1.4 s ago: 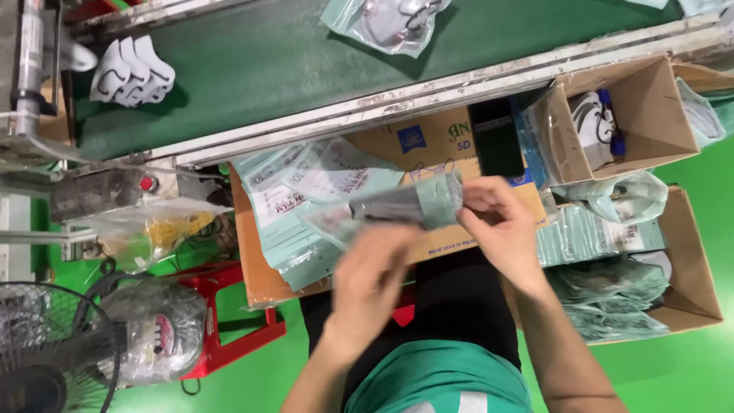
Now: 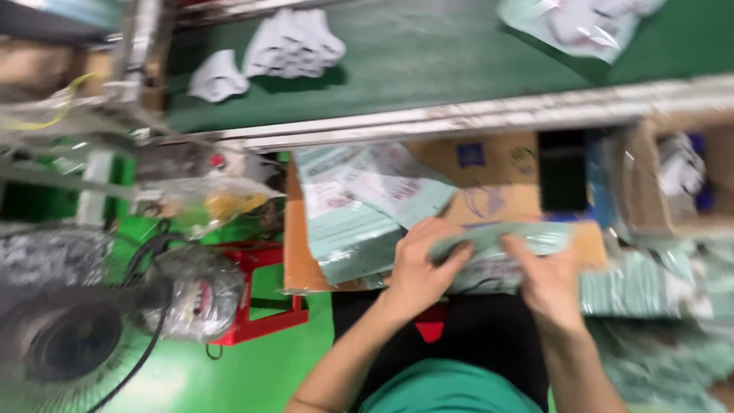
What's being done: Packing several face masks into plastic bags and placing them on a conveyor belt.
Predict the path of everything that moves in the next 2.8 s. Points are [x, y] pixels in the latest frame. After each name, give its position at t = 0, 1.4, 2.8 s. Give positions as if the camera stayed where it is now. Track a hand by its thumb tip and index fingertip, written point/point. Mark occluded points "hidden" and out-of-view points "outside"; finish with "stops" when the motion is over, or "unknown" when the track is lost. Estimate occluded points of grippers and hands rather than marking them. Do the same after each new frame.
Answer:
mint-green plastic mask bag: [502, 255] [645, 64] hidden
mint-green plastic mask bag: [399, 184] [448, 183] [474, 184]
stack of white face masks: [292, 46] [637, 212] [597, 193]
left hand: [466, 246]/[456, 230] [442, 229]/[454, 210] [469, 240]/[474, 221]
right hand: [509, 241]/[517, 229] [572, 234]/[586, 223] [569, 215]/[574, 205]

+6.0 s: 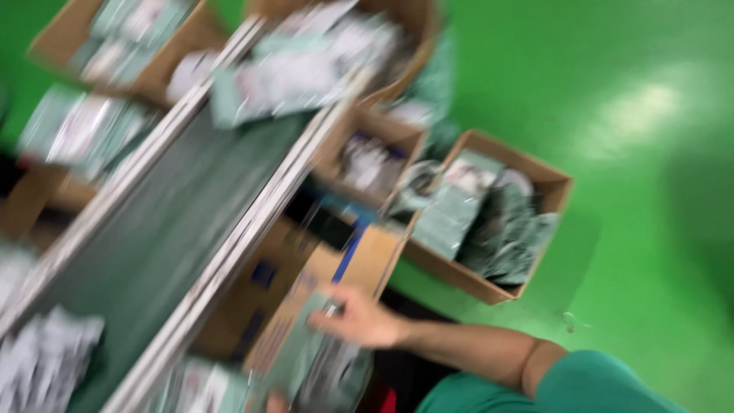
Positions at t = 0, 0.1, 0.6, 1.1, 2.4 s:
mint-green plastic mask bag: [315, 361] [310, 366] [267, 339] [171, 220] [171, 220]
stack of white face masks: [333, 373] [323, 369] [248, 369] [152, 238] [152, 238]
stack of white face masks: [48, 361] [48, 361] [48, 361] [50, 346] [299, 306]
left hand: [279, 395]/[276, 385] [291, 380]/[288, 372] [272, 339]/[244, 330] [100, 349]/[66, 325] [337, 307]/[261, 295]
right hand: [315, 317]/[310, 312] [325, 324]/[320, 316] [300, 297]/[297, 285] [271, 303]/[254, 299] [326, 315]/[293, 257]

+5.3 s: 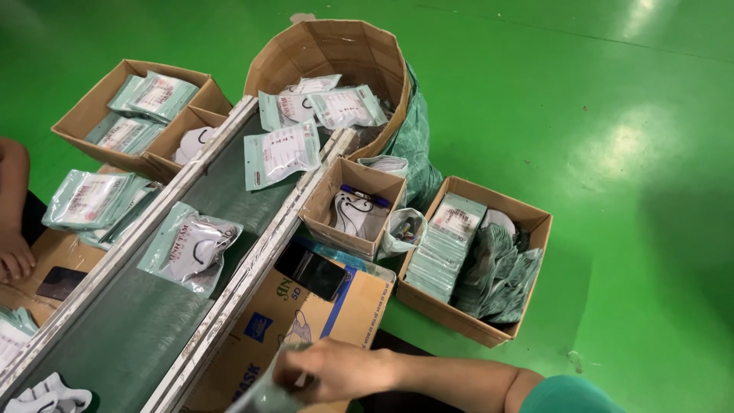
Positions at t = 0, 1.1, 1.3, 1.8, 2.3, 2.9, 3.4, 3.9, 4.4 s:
mint-green plastic mask bag: [273, 385] outside [286, 384] [159, 252] [159, 252] [159, 252] [159, 252] hidden hidden
stack of white face masks: hidden outside outside [23, 341] [23, 341] hidden hidden hidden hidden
stack of white face masks: [48, 397] [48, 397] [48, 397] outside [215, 371] [261, 378] [272, 339] [261, 363] [262, 373]
right hand: [300, 390]/[281, 374] [303, 388]/[302, 386] [311, 345]/[312, 344] [270, 336]/[251, 327] [271, 336]/[231, 323] [310, 376]/[274, 314] [321, 311]/[309, 280] [308, 343]/[285, 290] [315, 362]/[285, 302]

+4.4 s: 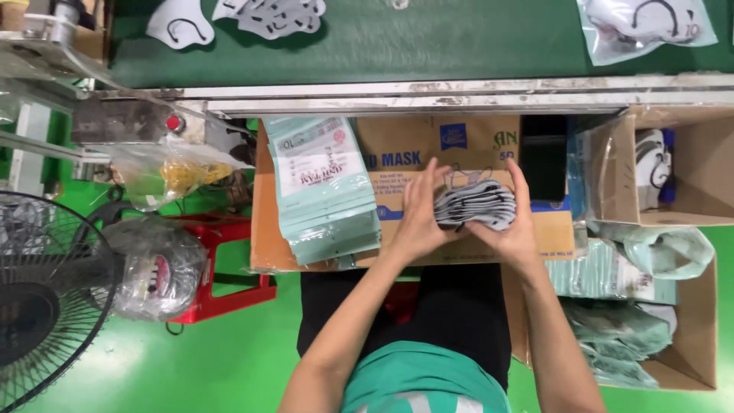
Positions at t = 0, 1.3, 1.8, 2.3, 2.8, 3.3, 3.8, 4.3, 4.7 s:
mint-green plastic mask bag: [318, 164] [363, 163] [445, 149] [440, 141] [468, 140] [471, 221] [485, 233] [609, 18] [625, 68]
stack of white face masks: [474, 204] [401, 200] [449, 195] [444, 162] [468, 146] [470, 240] [479, 250] [614, 25] [635, 72]
stack of white face masks: [273, 14] [273, 14] [273, 14] [273, 14] [273, 14] [273, 14] [273, 14] [273, 14] outside
left hand: [464, 224]/[434, 155] [367, 188]/[368, 177] [419, 200]/[397, 169] [444, 209]/[440, 191] [484, 252]/[488, 241] [430, 212]/[430, 200] [447, 219]/[444, 210] [426, 191]/[405, 164] [408, 198]/[392, 153]
right hand: [462, 222]/[504, 154] [408, 187]/[415, 180] [474, 188]/[485, 170] [478, 203]/[471, 193] [488, 202]/[488, 193] [535, 203]/[546, 190] [516, 208]/[521, 207] [555, 97]/[570, 59] [380, 1]/outside

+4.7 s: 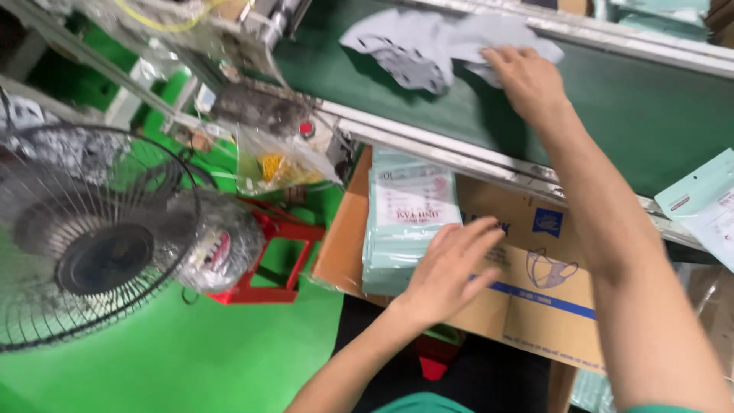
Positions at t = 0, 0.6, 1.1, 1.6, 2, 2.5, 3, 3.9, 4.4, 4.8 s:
mint-green plastic mask bag: [413, 201] [413, 201] [413, 201] [408, 196] [484, 229] [512, 229] [523, 289] [543, 329] [569, 286] [589, 252]
stack of white face masks: [505, 44] [544, 283] [547, 285] [453, 237] [490, 283] [513, 282] [512, 287] [536, 346] [562, 300] [582, 264]
stack of white face masks: hidden hidden hidden hidden hidden [425, 76] [425, 76] [425, 76] [425, 76] [409, 75]
left hand: [495, 272]/[497, 227] [523, 311]/[521, 239] [491, 294]/[507, 260] [420, 229]/[427, 223] [472, 262]/[481, 252] [508, 279]/[498, 256] [547, 366]/[547, 350] [528, 311]/[522, 309] [462, 288]/[461, 252] [452, 266]/[447, 231]
right hand: [511, 83]/[486, 53] [527, 309]/[567, 256] [557, 283]/[558, 266] [475, 236]/[475, 222] [498, 268]/[512, 264] [540, 293]/[551, 276] [550, 314]/[554, 302] [584, 315]/[585, 306] [576, 214]/[594, 175] [423, 100]/[401, 90]

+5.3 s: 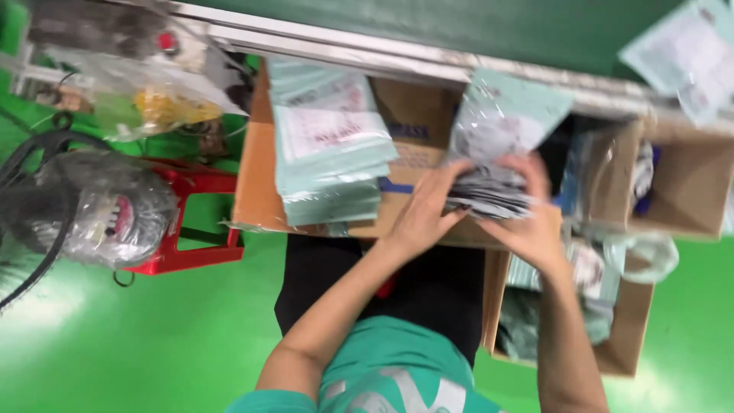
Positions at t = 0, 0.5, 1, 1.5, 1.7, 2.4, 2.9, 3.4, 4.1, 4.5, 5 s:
mint-green plastic mask bag: [507, 120] [507, 120] [507, 120] [507, 120] [507, 120] [507, 120] [507, 120] [507, 120] [507, 120] [568, 36] outside
mint-green plastic mask bag: [333, 128] [333, 128] [327, 121] [387, 121] [441, 94] [425, 153] [484, 221] [519, 229] [531, 137] [643, 73] outside
stack of white face masks: [500, 135] [500, 135] [500, 135] [500, 135] [500, 135] [500, 135] [500, 135] [500, 135] [534, 84] [550, 60] hidden
stack of white face masks: [491, 192] [467, 186] [389, 165] [412, 161] [440, 155] [421, 152] [470, 237] [503, 243] [512, 153] [631, 88] hidden
stack of white face masks: hidden hidden hidden hidden hidden hidden hidden outside outside outside [551, 166]
left hand: [466, 210]/[468, 166] [440, 213]/[432, 163] [354, 158]/[356, 150] [393, 172]/[393, 164] [394, 183]/[373, 154] [458, 239]/[455, 235] [421, 200]/[421, 187] [451, 208]/[451, 198] [359, 13]/outside outside [504, 154]/[551, 132]
right hand: [482, 219]/[522, 156] [477, 206]/[479, 186] [419, 150]/[416, 136] [422, 160]/[436, 146] [454, 160]/[465, 139] [454, 199]/[454, 184] [537, 207]/[552, 188] [544, 200]/[542, 205] [526, 151]/[526, 146] [666, 82]/[670, 66] [497, 144]/[513, 107]

